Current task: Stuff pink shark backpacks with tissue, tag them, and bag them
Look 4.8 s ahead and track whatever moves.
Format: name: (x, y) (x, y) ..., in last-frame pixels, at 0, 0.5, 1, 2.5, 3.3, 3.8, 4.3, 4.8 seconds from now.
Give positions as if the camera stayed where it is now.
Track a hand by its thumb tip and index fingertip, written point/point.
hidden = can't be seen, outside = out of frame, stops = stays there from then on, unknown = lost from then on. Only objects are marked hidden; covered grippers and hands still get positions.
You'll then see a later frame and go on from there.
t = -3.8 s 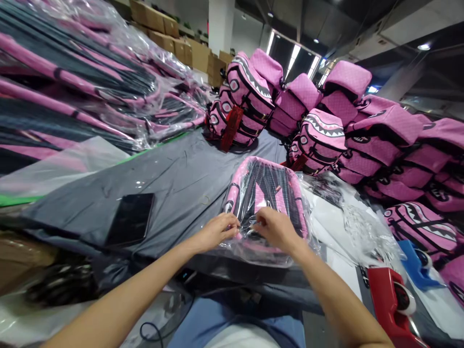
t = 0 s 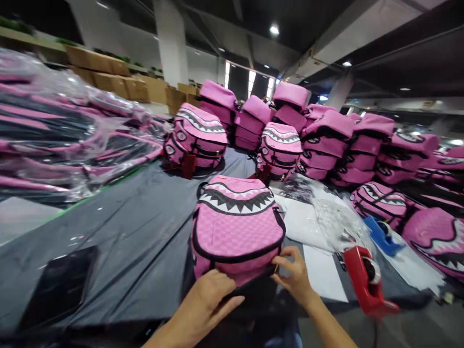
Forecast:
pink shark backpack: (238, 227) (227, 223) (234, 225) stops
white tissue paper sheet: (325, 274) (325, 274) (319, 271) (221, 314) (245, 301) (249, 284) (241, 292) (236, 296)
left hand: (241, 296)/(226, 304) (239, 295)/(249, 289) (270, 320)/(277, 300) (206, 285)/(202, 285) (227, 298)/(235, 292) (234, 300)/(241, 288) (226, 302)/(232, 294) (223, 303)/(223, 301)
right hand: (270, 271)/(270, 265) (295, 265)/(296, 258) (317, 264)/(318, 273) (245, 291)/(237, 290) (269, 275)/(272, 282) (268, 263)/(272, 261) (256, 288)/(259, 283) (253, 287)/(256, 281)

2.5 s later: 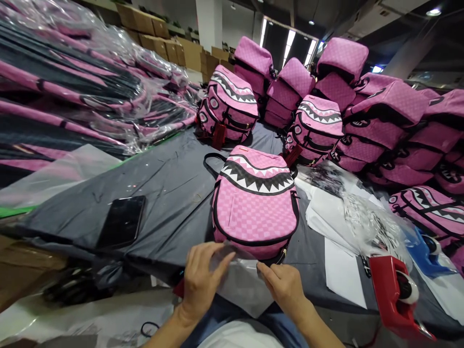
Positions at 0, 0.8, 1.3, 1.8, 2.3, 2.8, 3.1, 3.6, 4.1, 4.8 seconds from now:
white tissue paper sheet: (243, 283) (265, 277) (271, 264) (261, 268) (256, 270) (270, 254) (271, 253) (271, 263) (263, 261) (258, 275)
left hand: (232, 255)/(228, 252) (248, 271)/(256, 267) (255, 275)/(262, 266) (247, 273)/(252, 267) (244, 273)/(244, 271) (248, 243)/(244, 250) (251, 251)/(248, 253) (246, 257)/(247, 261) (245, 260)/(244, 260) (242, 276)/(242, 267)
right hand: (266, 270)/(258, 265) (290, 261)/(291, 268) (290, 250)/(294, 248) (275, 268)/(278, 265) (272, 266)/(275, 261) (287, 257)/(291, 247) (300, 249)/(292, 247) (294, 252)/(289, 255) (287, 249)/(283, 257) (279, 275)/(275, 265)

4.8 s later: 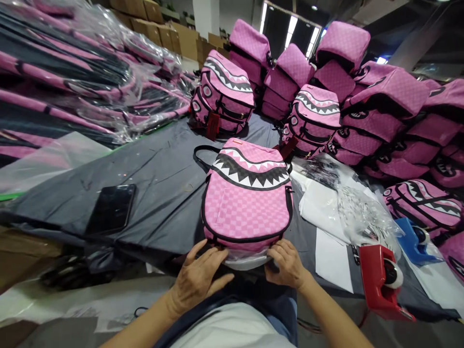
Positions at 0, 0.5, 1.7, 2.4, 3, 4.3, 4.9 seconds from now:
left hand: (229, 261)/(230, 253) (225, 252)/(233, 255) (218, 269)/(218, 275) (258, 265)/(247, 278) (254, 265)/(246, 267) (227, 258)/(237, 258) (216, 241)/(214, 246)
right hand: (267, 261)/(263, 251) (266, 245)/(268, 251) (266, 259)/(267, 262) (264, 255)/(268, 252) (279, 245)/(278, 252) (257, 264)/(263, 257) (258, 265)/(265, 258)

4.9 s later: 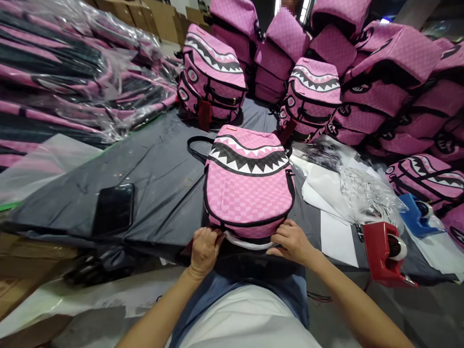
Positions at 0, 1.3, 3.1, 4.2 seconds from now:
pink shark backpack: (249, 186) (252, 184) hidden (257, 177)
white tissue paper sheet: (246, 243) (272, 240) hidden (278, 223)
right hand: (266, 251)/(273, 243) (270, 241)/(266, 234) (341, 255)/(331, 265) (268, 227)/(266, 229)

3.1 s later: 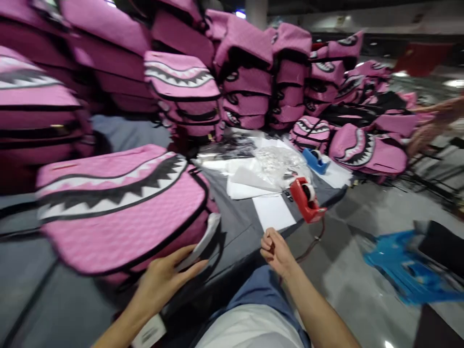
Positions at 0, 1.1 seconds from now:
right hand: (268, 225)/(270, 236) (187, 254)/(195, 255)

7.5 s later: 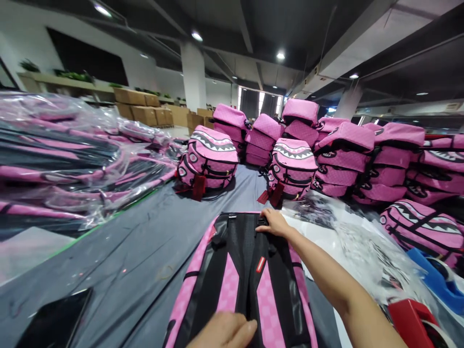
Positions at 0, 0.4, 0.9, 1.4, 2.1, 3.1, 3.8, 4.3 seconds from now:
pink shark backpack: (243, 285) (243, 274) (242, 275) (241, 272) (241, 316) (245, 286) (244, 285) (237, 271)
right hand: (256, 228)/(260, 216) (254, 232)/(255, 218) (248, 230)/(259, 216) (251, 232)/(260, 218) (255, 244)/(259, 231) (240, 223)/(237, 215) (225, 233)/(218, 228) (219, 226)/(218, 219)

